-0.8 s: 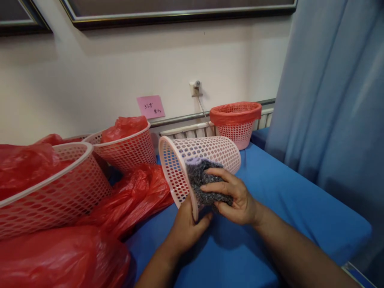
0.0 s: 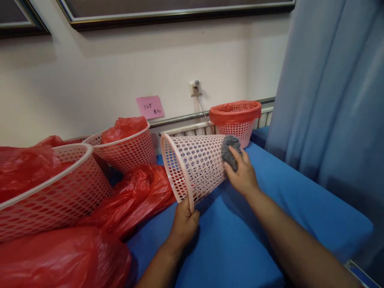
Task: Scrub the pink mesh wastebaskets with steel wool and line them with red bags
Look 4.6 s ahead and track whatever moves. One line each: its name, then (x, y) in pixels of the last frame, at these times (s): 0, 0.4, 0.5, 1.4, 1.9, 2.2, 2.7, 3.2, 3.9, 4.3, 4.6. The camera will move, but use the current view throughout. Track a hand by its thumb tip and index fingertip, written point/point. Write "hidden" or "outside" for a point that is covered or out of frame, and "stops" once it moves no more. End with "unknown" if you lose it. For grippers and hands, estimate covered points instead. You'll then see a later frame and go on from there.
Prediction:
gray steel wool scrubber: (231, 152) (237, 153) (245, 158) (216, 164) (246, 159) (206, 178) (244, 160) (215, 165) (201, 184) (226, 158) (201, 190)
left hand: (199, 214)/(208, 194) (198, 216)/(209, 193) (198, 216)/(210, 191) (202, 216)/(212, 197) (203, 207)/(209, 197) (204, 207)/(210, 197) (205, 207)/(209, 198) (202, 202)/(206, 195) (200, 203)/(202, 196) (202, 207)/(212, 200) (203, 205)/(207, 197)
right hand: (227, 166)/(229, 149) (235, 161)/(233, 149) (241, 156)/(241, 145) (223, 178)/(216, 160) (242, 156)/(243, 146) (215, 192)/(204, 177) (240, 157)/(241, 147) (224, 179)/(216, 163) (214, 198)/(202, 185) (228, 171)/(223, 156) (211, 206)/(196, 195)

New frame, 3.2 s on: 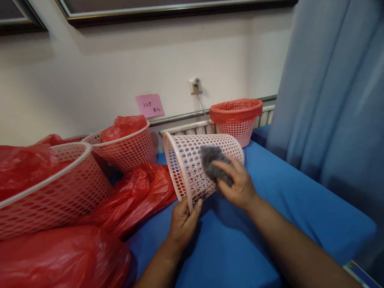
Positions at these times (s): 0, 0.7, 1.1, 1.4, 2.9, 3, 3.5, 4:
gray steel wool scrubber: (215, 164) (200, 184) (226, 157) (201, 190) (237, 157) (244, 158) (211, 172) (207, 180)
left hand: (202, 202)/(206, 195) (200, 202)/(202, 196) (202, 207)/(212, 199) (203, 205)/(207, 196) (203, 202)/(210, 197) (203, 203)/(211, 198) (200, 202)/(202, 193) (204, 211)/(210, 192)
right hand: (224, 178)/(217, 163) (214, 197)/(202, 184) (229, 170)/(224, 155) (212, 206)/(196, 195) (235, 162)/(234, 150) (239, 158)/(240, 147) (221, 185)/(211, 171) (214, 197)/(200, 183)

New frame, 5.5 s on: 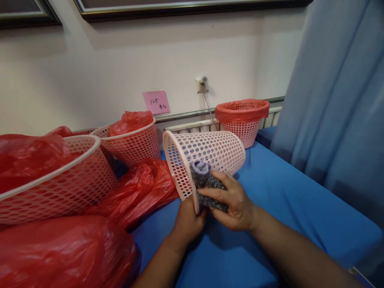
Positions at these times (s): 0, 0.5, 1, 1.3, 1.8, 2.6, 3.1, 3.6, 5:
gray steel wool scrubber: (208, 186) (249, 158) (221, 167) (247, 155) (223, 166) (219, 171) (214, 176) (250, 157) (219, 176)
left hand: (208, 205)/(213, 195) (204, 209)/(216, 193) (206, 200)/(211, 192) (202, 214)/(217, 197) (201, 197)/(204, 188) (206, 200)/(208, 189) (204, 213)/(215, 194) (207, 204)/(214, 195) (217, 205)/(220, 190)
right hand: (215, 205)/(200, 191) (246, 157)/(246, 146) (228, 178)/(221, 164) (243, 160)/(243, 147) (229, 178)/(222, 163) (228, 180)/(220, 166) (223, 191)/(211, 175) (246, 157)/(246, 146) (226, 195)/(211, 179)

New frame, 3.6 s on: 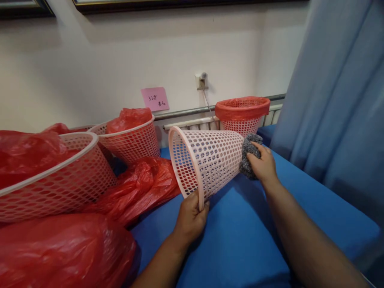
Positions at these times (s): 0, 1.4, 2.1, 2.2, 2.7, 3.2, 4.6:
pink mesh wastebasket: (206, 160) (208, 157) (204, 161) (203, 160) (201, 158) (200, 162) (202, 152)
gray steel wool scrubber: (250, 154) (219, 174) (229, 161) (246, 155) (209, 183) (244, 155) (258, 189)
left hand: (207, 202)/(214, 193) (216, 203)/(220, 188) (203, 207)/(217, 187) (203, 208)/(217, 191) (211, 201)/(215, 189) (210, 200)/(217, 190) (167, 161)/(164, 155)
right hand: (245, 155)/(246, 143) (226, 193)/(211, 177) (233, 173)/(226, 158) (242, 160)/(240, 147) (220, 202)/(204, 189) (241, 161)/(238, 148) (252, 183)/(243, 172)

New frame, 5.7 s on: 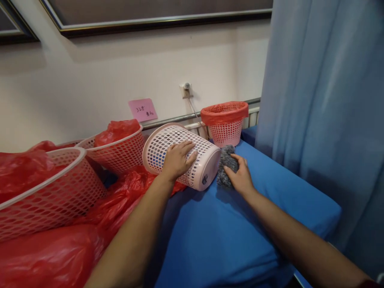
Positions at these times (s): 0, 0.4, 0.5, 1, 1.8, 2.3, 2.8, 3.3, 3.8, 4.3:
gray steel wool scrubber: (227, 166) (223, 175) (222, 161) (216, 169) (219, 163) (218, 183) (215, 192) (218, 184) (218, 166) (213, 164)
right hand: (225, 166)/(229, 155) (220, 170)/(221, 164) (221, 166)/(221, 157) (218, 169)/(219, 161) (218, 166)/(218, 157) (218, 179)/(215, 173) (213, 187)/(209, 181) (216, 176)/(213, 172) (217, 167)/(215, 160) (214, 164)/(213, 155)

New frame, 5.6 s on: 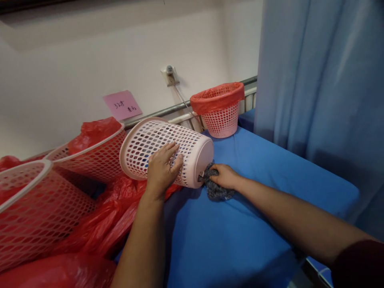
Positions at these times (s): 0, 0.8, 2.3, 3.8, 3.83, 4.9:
gray steel wool scrubber: (216, 185) (216, 176) (216, 180) (209, 176) (209, 177) (208, 166)
left hand: (181, 155)/(181, 146) (182, 156)/(181, 146) (182, 157)/(182, 147) (183, 157)/(183, 148) (183, 157)/(183, 148) (186, 164)/(183, 144)
right hand: (211, 176)/(208, 172) (213, 169)/(210, 165) (212, 174)/(209, 168) (210, 178)/(202, 171) (210, 179)/(202, 172) (207, 166)/(204, 157)

